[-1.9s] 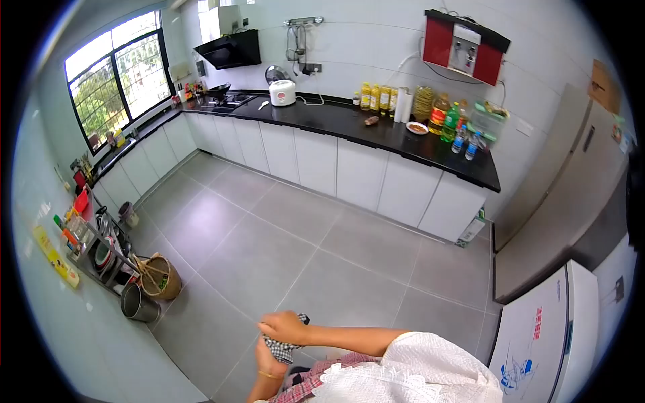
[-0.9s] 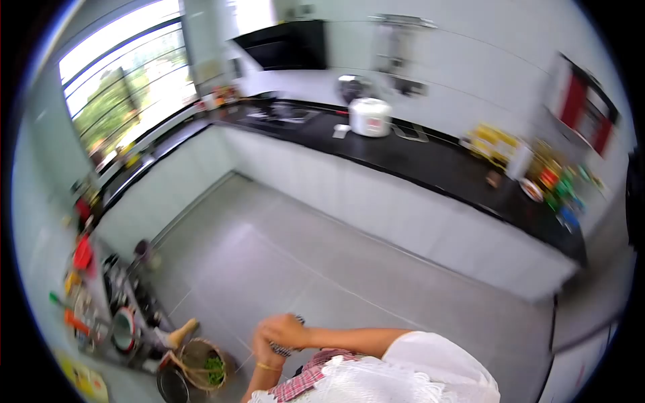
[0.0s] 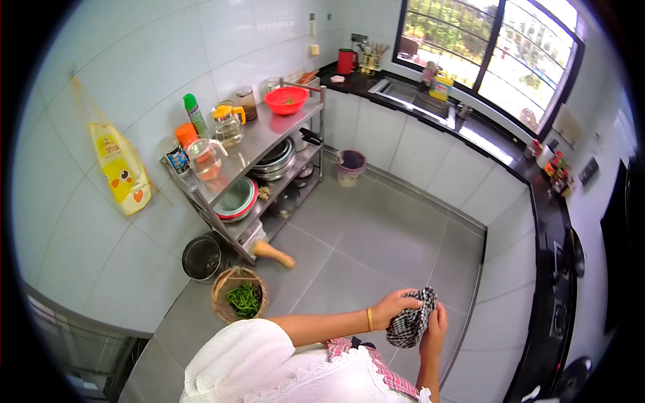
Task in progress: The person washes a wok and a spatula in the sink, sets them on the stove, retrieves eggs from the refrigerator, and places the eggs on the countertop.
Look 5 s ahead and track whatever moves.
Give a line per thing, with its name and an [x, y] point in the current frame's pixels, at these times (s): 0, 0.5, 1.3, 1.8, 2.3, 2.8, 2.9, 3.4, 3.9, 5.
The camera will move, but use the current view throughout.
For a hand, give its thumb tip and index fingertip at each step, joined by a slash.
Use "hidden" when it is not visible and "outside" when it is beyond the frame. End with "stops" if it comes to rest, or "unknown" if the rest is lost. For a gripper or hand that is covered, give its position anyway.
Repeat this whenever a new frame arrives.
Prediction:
black-and-white checkered cloth: [411, 318] [442, 213] [469, 151] [494, 148] [503, 143] [506, 143] [511, 145] [520, 149] [503, 142] [503, 140]
left hand: [420, 303]/[426, 296] [446, 191]/[449, 198] [471, 135]/[474, 137] [495, 136]/[496, 137] [505, 134]/[506, 135] [509, 136]/[510, 137] [516, 138]/[517, 139] [525, 141]/[526, 144] [508, 137]/[505, 132] [570, 222]/[566, 228]
right hand: [432, 309]/[432, 303] [452, 197]/[455, 199] [475, 133]/[478, 136] [518, 114]/[520, 114] [550, 113]/[554, 108] [533, 128]/[535, 128] [528, 138]/[531, 138] [522, 134]/[522, 136] [529, 168]/[529, 171] [575, 232]/[573, 237]

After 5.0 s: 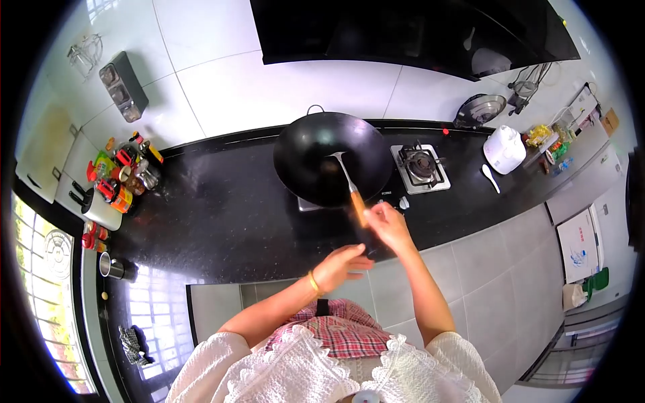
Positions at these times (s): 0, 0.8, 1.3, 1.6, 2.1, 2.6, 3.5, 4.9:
black wok: [332, 159] [330, 159] [331, 159] [329, 159] [312, 183] [204, 369] outside outside
metal spatula with wooden handle: [350, 185] [358, 191] [354, 194] [354, 194] [350, 212] outside hidden hidden
left hand: [360, 247]/[367, 252] [328, 241]/[337, 243] [309, 240]/[329, 242] [309, 229]/[329, 235] [343, 274]/[345, 271] outside unknown
right hand: [367, 212]/[373, 215] [380, 222]/[377, 217] [391, 223]/[388, 224] [390, 222]/[384, 228] [373, 245]/[365, 250] outside unknown

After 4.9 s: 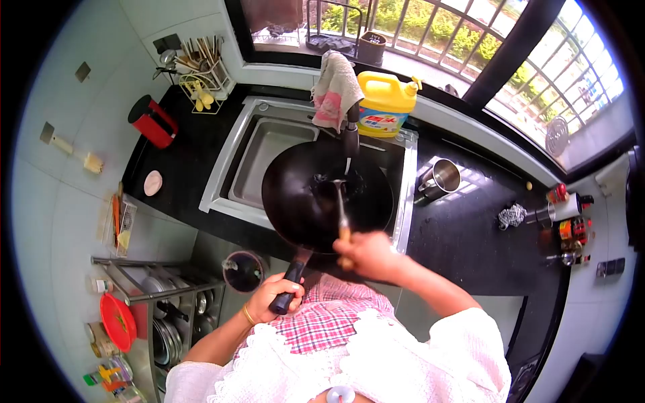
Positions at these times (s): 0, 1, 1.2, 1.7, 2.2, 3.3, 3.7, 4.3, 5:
black wok: [326, 196] [343, 197] [334, 191] [338, 197] [327, 193] [337, 202] [313, 189] [267, 165] [244, 177]
metal spatula with wooden handle: [342, 217] [363, 198] [397, 211] [357, 177] [407, 198] [360, 183] [371, 214] [348, 198] [335, 179]
left hand: [294, 286]/[302, 282] [302, 279]/[307, 277] [303, 274]/[307, 271] [306, 287]/[309, 282] [299, 285]/[302, 280] [301, 293]/[306, 291] [295, 284]/[294, 283] [286, 295]/[270, 280] [239, 303]/[233, 291]
right hand: [345, 263]/[345, 248] [431, 197]/[420, 190] [449, 198]/[443, 196] [413, 176]/[406, 172] [442, 190]/[440, 191] [410, 192]/[404, 187] [428, 228]/[421, 217] [372, 233]/[374, 224] [341, 230]/[337, 223]

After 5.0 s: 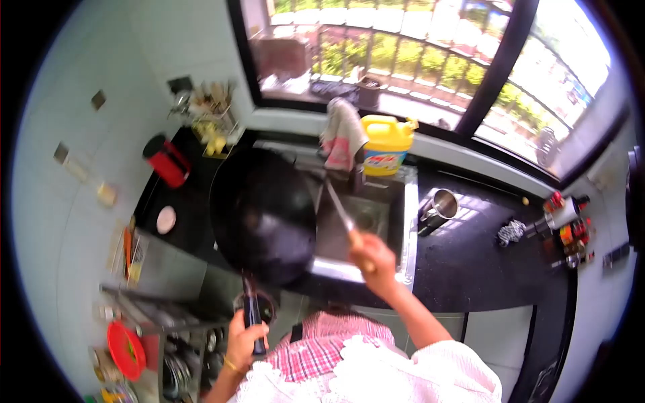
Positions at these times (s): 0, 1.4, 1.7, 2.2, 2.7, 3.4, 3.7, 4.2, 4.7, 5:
black wok: [263, 216] [530, 374] [544, 382] [554, 384] [553, 385] [556, 380] [556, 380] hidden hidden hidden
metal spatula with wooden handle: [343, 217] [548, 389] [548, 389] [548, 389] [548, 389] [548, 389] [548, 389] hidden hidden hidden
left hand: [265, 328]/[259, 317] [517, 402]/outside [544, 394]/[539, 398] [557, 390]/[553, 393] [556, 396]/[550, 399] outside unknown
right hand: [356, 257]/[353, 251] outside outside outside outside unknown

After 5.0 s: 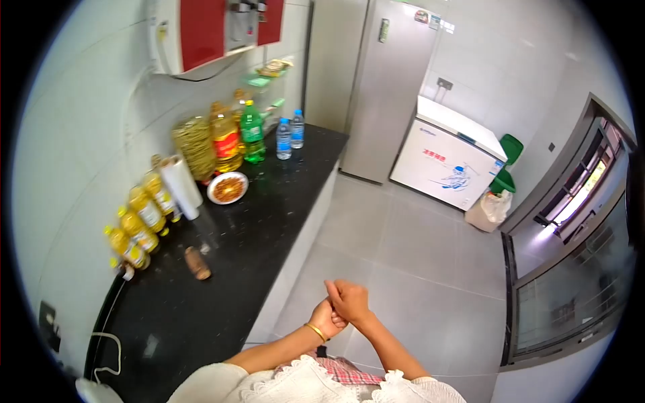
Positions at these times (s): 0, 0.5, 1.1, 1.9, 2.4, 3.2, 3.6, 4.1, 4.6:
silver refrigerator right door: [388, 93] [388, 93] [388, 93] [399, 81] [416, 73] [442, 88] [431, 82] [422, 69] [422, 69]
left hand: [337, 292]/[338, 301] [383, 157]/[387, 158] [383, 98]/[383, 100] [370, 68]/[367, 66] [377, 78]/[378, 77] [373, 93]/[373, 94] [370, 94]/[371, 95] [368, 93]/[369, 94] [361, 97]/[361, 98]
right hand: [326, 285]/[336, 294] [384, 149]/[390, 155] [389, 95]/[392, 100] [387, 92]/[390, 97] [390, 93]/[391, 91] [448, 113]/[450, 116] [440, 109]/[441, 113] [408, 134]/[407, 138] [378, 111]/[377, 113]

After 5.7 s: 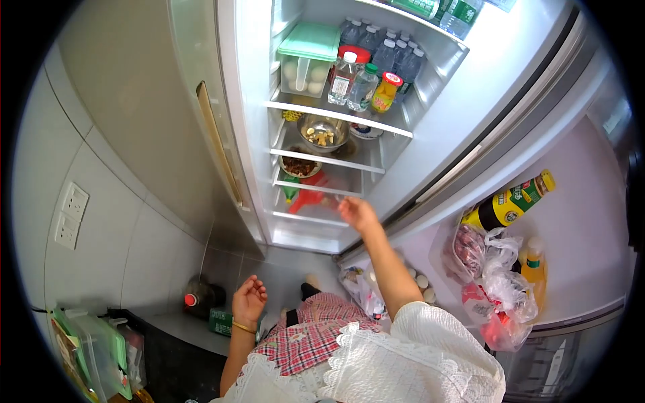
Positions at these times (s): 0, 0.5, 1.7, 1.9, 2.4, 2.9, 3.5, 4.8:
blue-and-white plate with raw meat: [366, 129] [366, 129] [365, 131] [364, 131] [351, 212] [367, 252] [361, 207] hidden
left hand: [251, 282]/[253, 277] [236, 277]/[238, 273] [240, 296]/[241, 293] [240, 294]/[242, 291] [238, 339]/[239, 334] [244, 352]/[245, 347] [242, 350]/[243, 345] [237, 305]/[242, 301]
right hand: [349, 197]/[345, 198] [365, 145]/[360, 146] [373, 117]/[369, 118] [366, 144]/[362, 144] [365, 241]/[363, 241] [385, 280]/[383, 278] [376, 231]/[371, 232] [364, 129]/[362, 128]

